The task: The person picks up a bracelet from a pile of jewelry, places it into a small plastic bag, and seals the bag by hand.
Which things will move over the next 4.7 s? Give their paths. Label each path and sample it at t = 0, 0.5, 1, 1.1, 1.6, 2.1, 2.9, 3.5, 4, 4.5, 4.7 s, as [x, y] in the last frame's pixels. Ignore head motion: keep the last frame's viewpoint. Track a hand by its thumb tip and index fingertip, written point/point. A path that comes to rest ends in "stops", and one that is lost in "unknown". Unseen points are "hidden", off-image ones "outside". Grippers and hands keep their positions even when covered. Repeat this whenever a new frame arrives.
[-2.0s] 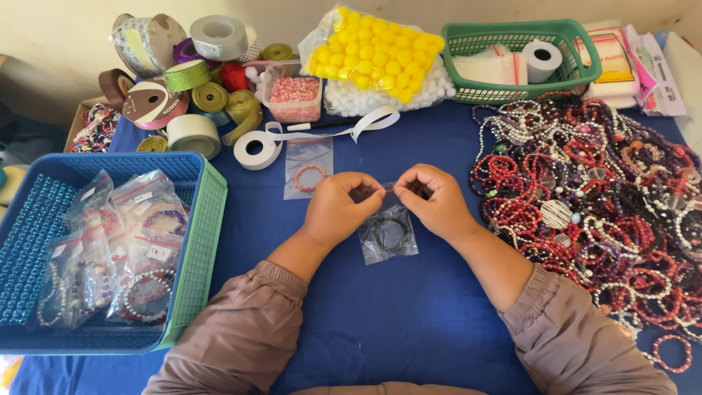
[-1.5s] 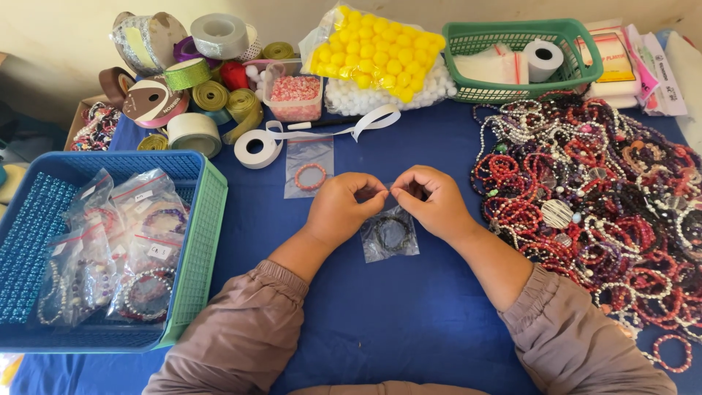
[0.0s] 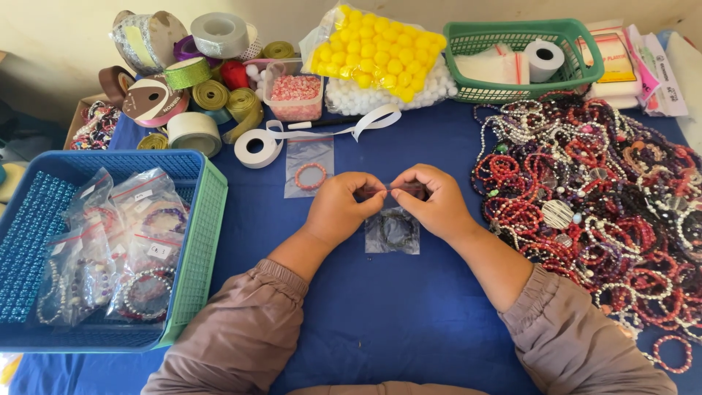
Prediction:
small zip bag with dark bracelet: [392, 222] [392, 226] [392, 225] [392, 225] [393, 226] [395, 224] [400, 222] [392, 207] [387, 204] [385, 217] [382, 219]
left hand: [384, 196]/[382, 193] [388, 200]/[382, 197] [386, 197]/[382, 197] [386, 198]/[382, 195] [385, 198]/[383, 198] [385, 198]/[381, 196] [385, 194]/[384, 189] [373, 178]/[372, 179] [373, 177]/[374, 179] [389, 191]/[385, 185] [385, 189]/[385, 187]
right hand: [394, 194]/[395, 191] [395, 197]/[398, 195] [395, 196]/[394, 191] [395, 197]/[395, 195] [396, 197]/[397, 195] [393, 198]/[397, 194] [394, 193]/[398, 190] [402, 179]/[405, 179] [406, 177]/[406, 174] [399, 183]/[397, 183] [396, 187]/[392, 184]

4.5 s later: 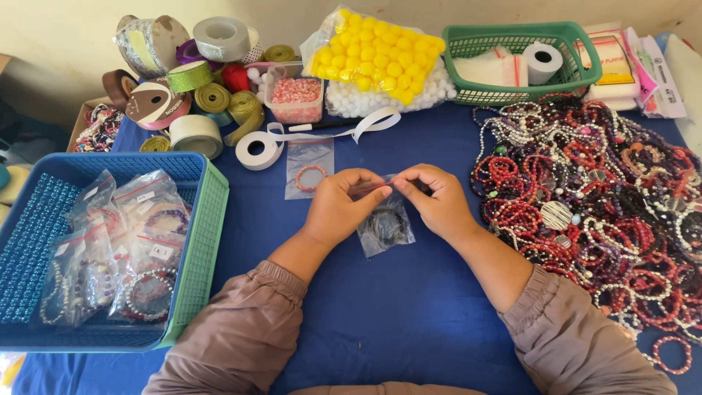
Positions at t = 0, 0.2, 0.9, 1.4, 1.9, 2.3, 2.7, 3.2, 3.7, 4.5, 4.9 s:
small zip bag with dark bracelet: [384, 217] [381, 219] [378, 217] [384, 215] [386, 219] [388, 218] [390, 217] [391, 216] [375, 183] [338, 173] [334, 164]
left hand: [387, 191]/[384, 186] [383, 190]/[383, 187] [380, 188]/[382, 186] [379, 187]/[381, 183] [383, 191]/[386, 188] [382, 190]/[383, 188] [380, 189]/[383, 187] [382, 185]/[385, 182] [367, 177]/[357, 141] [329, 166]/[320, 137] [373, 195]/[338, 156]
right hand: [398, 184]/[395, 183] [394, 188]/[391, 184] [397, 185]/[401, 187] [398, 183]/[402, 186] [394, 187]/[397, 190] [394, 187]/[394, 186] [395, 187]/[394, 183] [395, 185]/[395, 186] [397, 182]/[411, 152] [393, 190]/[401, 163] [392, 188]/[399, 165]

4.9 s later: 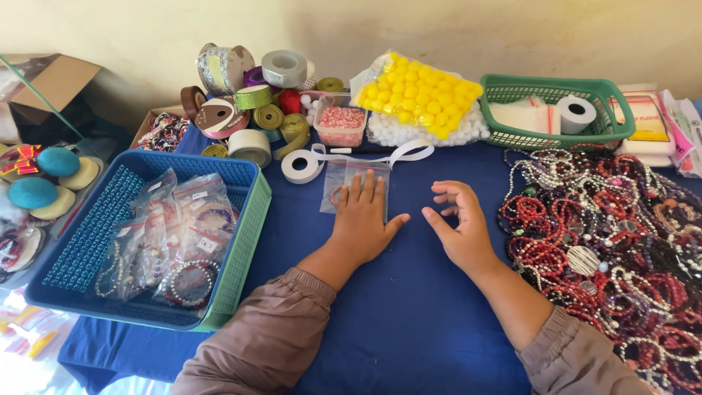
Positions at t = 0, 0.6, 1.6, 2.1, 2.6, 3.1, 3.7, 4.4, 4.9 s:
empty clear zip bag: hidden hidden hidden [555, 121] [555, 119] [558, 121] [513, 153] [414, 218] [411, 205]
left hand: [405, 217]/[377, 177] [416, 218]/[413, 195] [529, 143]/[531, 137] [543, 124]/[545, 112] [541, 123]/[535, 116] [558, 109]/[551, 106] [508, 135]/[498, 133] [407, 216]/[405, 199] [436, 234]/[434, 210]
right hand: [426, 212]/[434, 190] [425, 214]/[431, 197] [566, 141]/[574, 142] [562, 126]/[570, 110] [564, 119]/[566, 114] [573, 113]/[574, 113] [553, 138]/[548, 137] [440, 213]/[435, 204] [434, 212]/[432, 205]

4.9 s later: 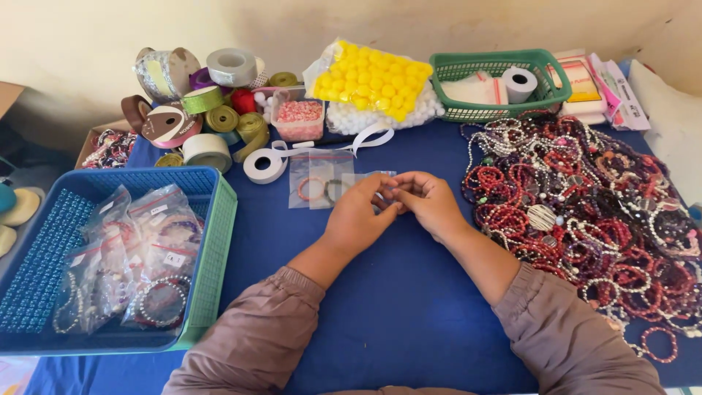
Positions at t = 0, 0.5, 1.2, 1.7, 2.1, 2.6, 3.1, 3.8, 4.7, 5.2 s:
empty clear zip bag: [371, 184] [375, 188] [378, 200] [378, 202] [378, 202] [381, 201] [380, 200] [382, 196] [371, 187] [372, 186]
left hand: [397, 209]/[393, 186] [387, 202]/[377, 180] [382, 197]/[381, 182] [378, 197]/[380, 182] [373, 192]/[377, 180] [376, 194]/[380, 179] [391, 214]/[387, 168] [391, 223]/[382, 174] [383, 206]/[370, 170] [384, 204]/[374, 172]
right hand: [395, 189]/[391, 183] [387, 194]/[388, 188] [389, 198]/[389, 191] [392, 196]/[396, 192] [398, 200]/[388, 197] [395, 196]/[383, 191] [397, 194]/[389, 185] [398, 185]/[392, 179] [384, 205]/[386, 197] [386, 198]/[391, 196]

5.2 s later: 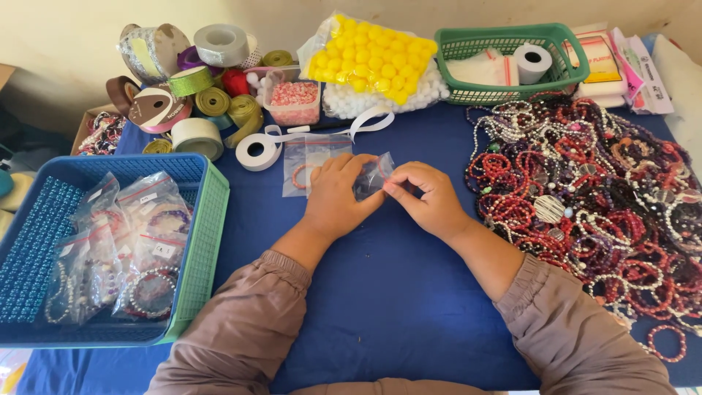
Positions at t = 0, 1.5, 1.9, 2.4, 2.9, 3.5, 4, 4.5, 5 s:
left hand: [385, 194]/[374, 160] [357, 163]/[330, 130] [351, 158]/[342, 143] [353, 158]/[345, 147] [340, 148]/[347, 150] [322, 138]/[323, 129] [352, 156]/[353, 149] [391, 187]/[395, 175] [427, 204]/[433, 195]
right hand: [386, 188]/[391, 186] [394, 186]/[401, 153] [401, 174]/[401, 164] [396, 182]/[393, 170] [390, 189]/[400, 157] [402, 173]/[402, 164] [421, 173]/[425, 172] [422, 171]/[420, 163] [476, 156]/[482, 144]

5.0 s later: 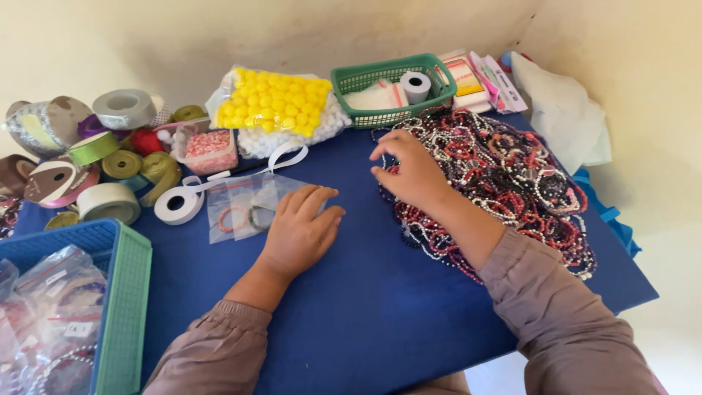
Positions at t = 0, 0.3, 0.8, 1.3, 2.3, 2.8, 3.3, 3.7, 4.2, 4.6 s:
black and white beaded bracelet: hidden [420, 144] [447, 135] [447, 129] [438, 124] [440, 118] [433, 103] [419, 110] [404, 117] [385, 125]
left hand: [337, 221]/[339, 211] [369, 220]/[375, 207] [418, 180]/[422, 167] [433, 136]/[429, 129] [433, 134]/[430, 123] [433, 133]/[425, 127] [423, 124]/[417, 121] [399, 141]/[400, 139] [372, 136]/[380, 133] [359, 134]/[367, 134]
right hand: [375, 172]/[378, 161] [422, 155]/[426, 145] [464, 140]/[469, 135] [457, 129]/[460, 127] [446, 120]/[448, 120] [455, 101]/[453, 102] [445, 85]/[445, 86] [432, 90]/[430, 93] [422, 100]/[421, 104] [405, 111]/[404, 113]

